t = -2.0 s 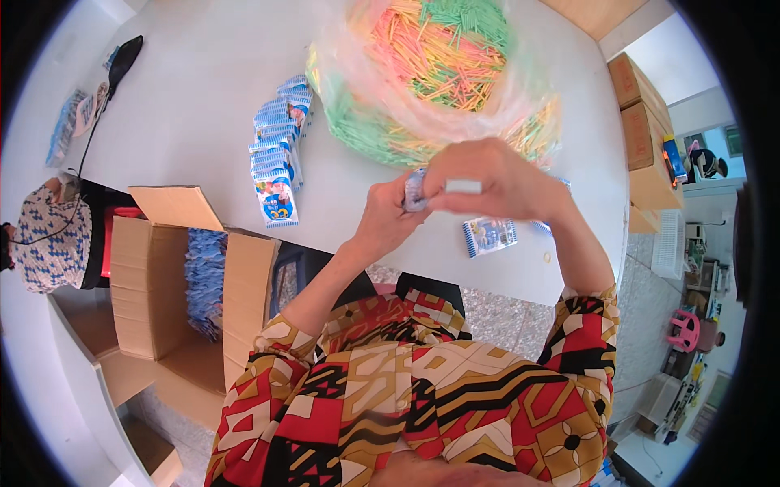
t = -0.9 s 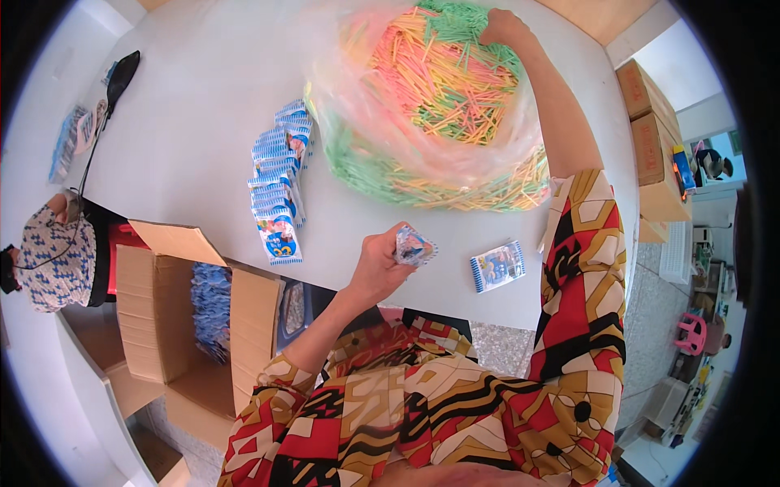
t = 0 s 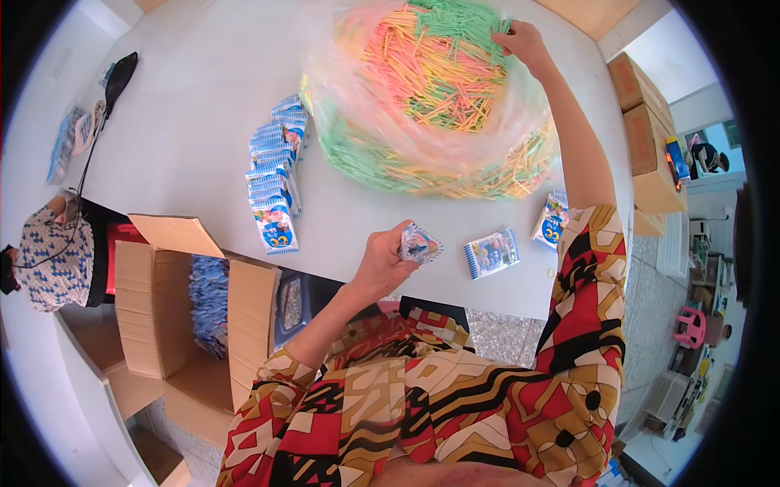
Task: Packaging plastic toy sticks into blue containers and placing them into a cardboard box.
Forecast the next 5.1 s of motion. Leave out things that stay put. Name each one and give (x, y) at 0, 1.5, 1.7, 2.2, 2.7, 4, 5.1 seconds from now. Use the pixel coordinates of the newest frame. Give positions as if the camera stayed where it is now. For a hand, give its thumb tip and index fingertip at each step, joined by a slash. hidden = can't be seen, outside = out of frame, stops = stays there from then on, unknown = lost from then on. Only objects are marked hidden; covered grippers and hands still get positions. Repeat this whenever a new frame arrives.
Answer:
blue and white printed packet: (418, 245) (429, 241) (426, 233) (425, 237) (436, 229) (401, 223) (350, 206)
bunch of green plastic sticks: (503, 34) (473, 224) (471, 231) (457, 233) (441, 223) (393, 220) hidden
left hand: (423, 253)/(417, 247) (439, 254)/(429, 239) (437, 252)/(433, 234) (441, 250)/(439, 236) (449, 255)/(443, 226) (407, 253)/(403, 204) (338, 209)/(335, 199)
right hand: (492, 37)/(497, 39) (449, 252)/(449, 241) (447, 250)/(448, 245) (445, 254)/(436, 241) (450, 219)/(428, 215) (422, 223)/(418, 216) (354, 222)/(351, 211)

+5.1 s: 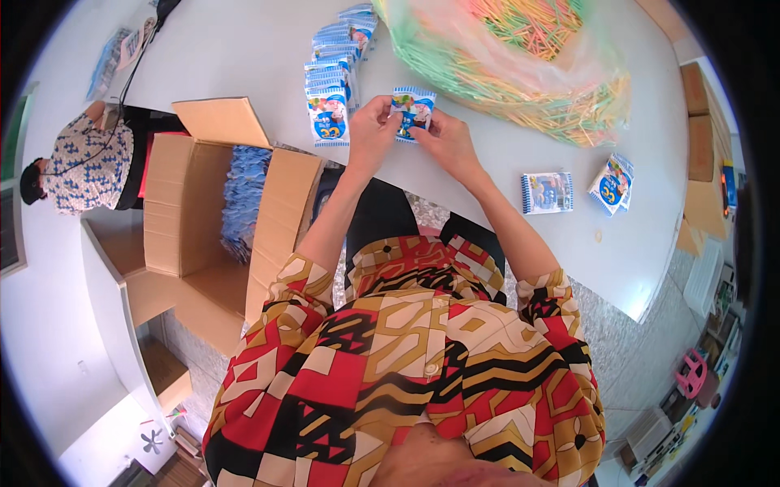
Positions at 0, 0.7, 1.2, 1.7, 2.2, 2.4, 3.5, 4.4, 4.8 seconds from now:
blue and white printed packet: (412, 114) (333, 127) (334, 119) (340, 118) (339, 119) (347, 120) hidden hidden hidden
thick stack of blue packets: (329, 93) (329, 93) (329, 93) (330, 82) (317, 83) (319, 90) (276, 118) (227, 243) (257, 249)
left hand: (399, 115)/(397, 105) (320, 120)/(316, 108) (319, 114)/(310, 103) (329, 109)/(313, 73) (331, 113)/(319, 76) (345, 118)/(321, 78) (330, 121)/(304, 77) (241, 234)/(234, 214) (259, 258)/(263, 243)
right hand: (413, 131)/(412, 120) (351, 141)/(361, 127) (344, 122)/(353, 117) (339, 103)/(370, 64) (334, 108)/(340, 68) (351, 111)/(354, 62) (332, 124)/(329, 97) (245, 159)/(222, 125) (341, 104)/(331, 91)

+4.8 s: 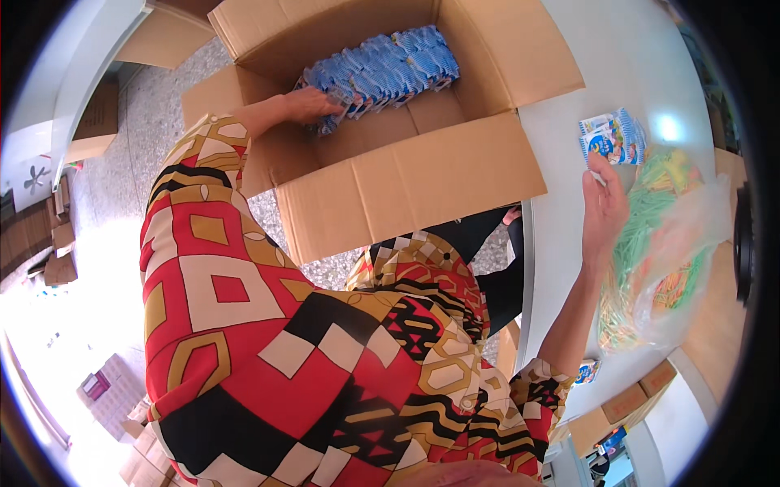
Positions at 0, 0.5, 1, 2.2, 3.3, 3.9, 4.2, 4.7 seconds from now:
thick stack of blue packets: (323, 112) (319, 107) hidden hidden hidden (340, 131) stops
medium stack of blue packets: (606, 139) (606, 139) (606, 139) (604, 141) (601, 155) (594, 146) (522, 130) (369, 112)
left hand: (313, 120)/(332, 113) (314, 101)/(330, 95) (554, 147)/(563, 110) (618, 102)/(608, 108) (616, 130)/(613, 149) (582, 159)/(620, 136) (505, 137)/(550, 112) (366, 125)/(377, 105)
right hand: (587, 175)/(592, 157) (593, 205)/(603, 192) (602, 155)/(624, 166) (605, 134)/(629, 143) (575, 150)/(597, 143) (548, 137)/(604, 113) (493, 116)/(546, 73) (583, 183)/(600, 159)

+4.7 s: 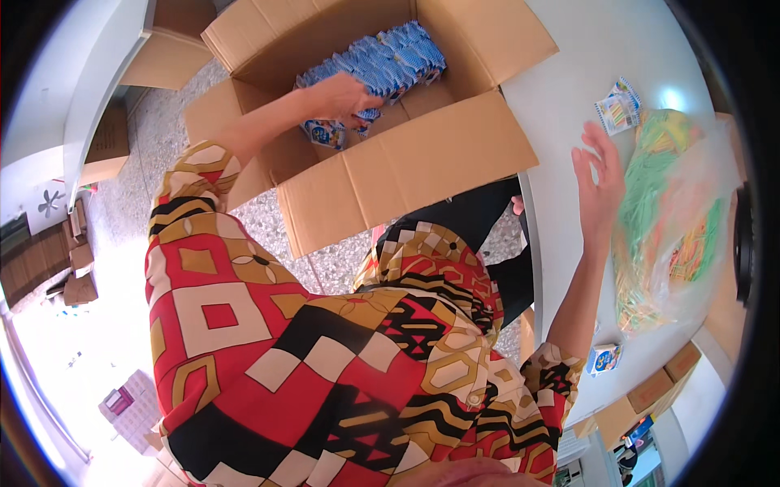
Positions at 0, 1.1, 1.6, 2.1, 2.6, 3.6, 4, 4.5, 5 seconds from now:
medium stack of blue packets: (361, 112) (437, 95) (439, 84) (436, 85) (436, 85) (436, 85) (436, 85) hidden hidden
left hand: (360, 124)/(369, 105) (428, 100)/(451, 92) (419, 118)/(425, 113) (339, 142)/(355, 138) (322, 135)/(335, 126) (326, 127)/(321, 113) (325, 150)/(322, 139) (316, 146)/(312, 139) (379, 66)/(365, 66)
right hand: (576, 152)/(591, 125) (562, 242)/(564, 228) (560, 241)/(561, 229) (564, 237)/(565, 224) (562, 240)/(564, 226) (559, 246)/(561, 232) (558, 247)/(560, 233) (563, 244)/(566, 233) (584, 280)/(588, 270)

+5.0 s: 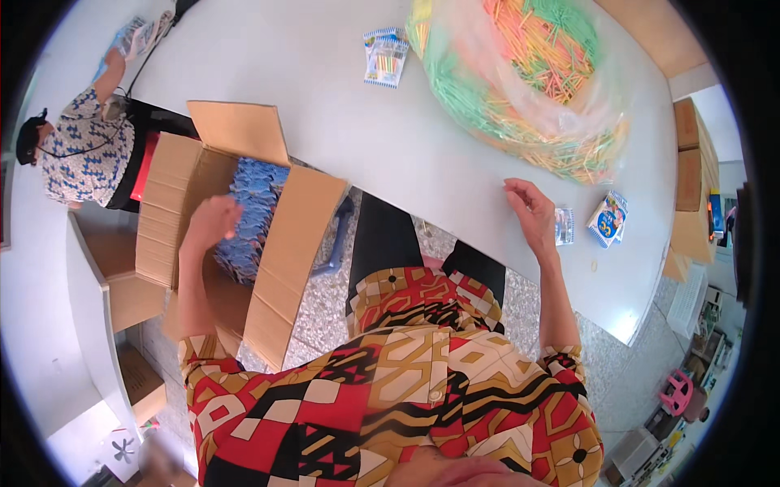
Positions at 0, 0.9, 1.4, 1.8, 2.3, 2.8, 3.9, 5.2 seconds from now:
thin stack of blue packets: (385, 58) (374, 58) (375, 64) (420, 142) (419, 135) (438, 144) (222, 265) hidden
blue and white printed packet: (562, 225) (562, 225) (562, 225) (562, 225) (562, 225) (562, 225) (562, 225) (544, 223)
left hand: (237, 215)/(230, 222) (380, 62)/(372, 51) (383, 71)/(376, 54) (425, 148)/(417, 127) (439, 145)/(419, 123) (431, 159)/(425, 138) (219, 264)/(223, 262) (324, 171)/(322, 157)
right hand: (508, 195)/(506, 184) (507, 217)/(504, 206) (495, 201)/(491, 189) (445, 172)/(454, 133) (418, 156)/(418, 125) (428, 164)/(421, 149) (485, 186)/(479, 181) (551, 228)/(570, 216)

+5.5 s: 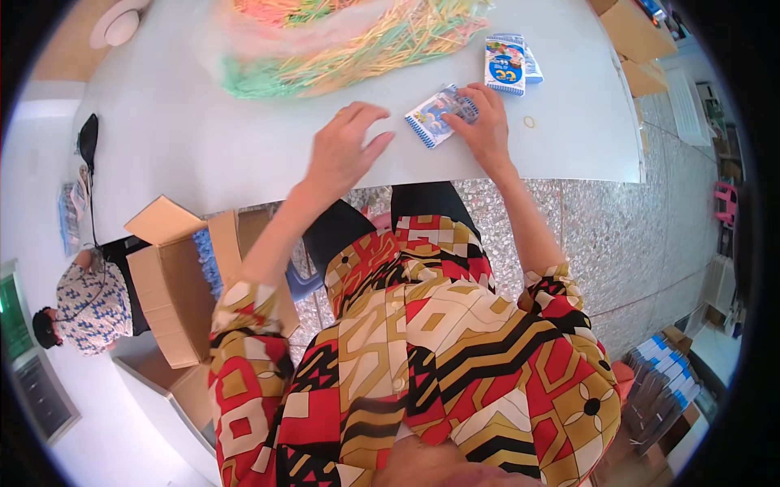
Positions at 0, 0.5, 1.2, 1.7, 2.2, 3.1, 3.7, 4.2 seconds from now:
blue and white printed packet: (441, 116) (445, 115) (409, 130) (376, 136) (374, 161) (377, 163) (355, 145) (338, 149)
left hand: (386, 138)/(382, 119) (437, 134)/(425, 96) (423, 150)/(415, 125) (396, 146)/(384, 140) (387, 165)/(378, 153) (389, 169)/(390, 149) (380, 158)/(375, 120) (381, 148)/(358, 144)
right hand: (450, 116)/(464, 95) (455, 106)/(463, 107) (386, 135)/(429, 126) (405, 136)/(388, 115) (404, 167)/(396, 159) (391, 169)/(381, 157) (367, 167)/(365, 154) (355, 161)/(353, 154)

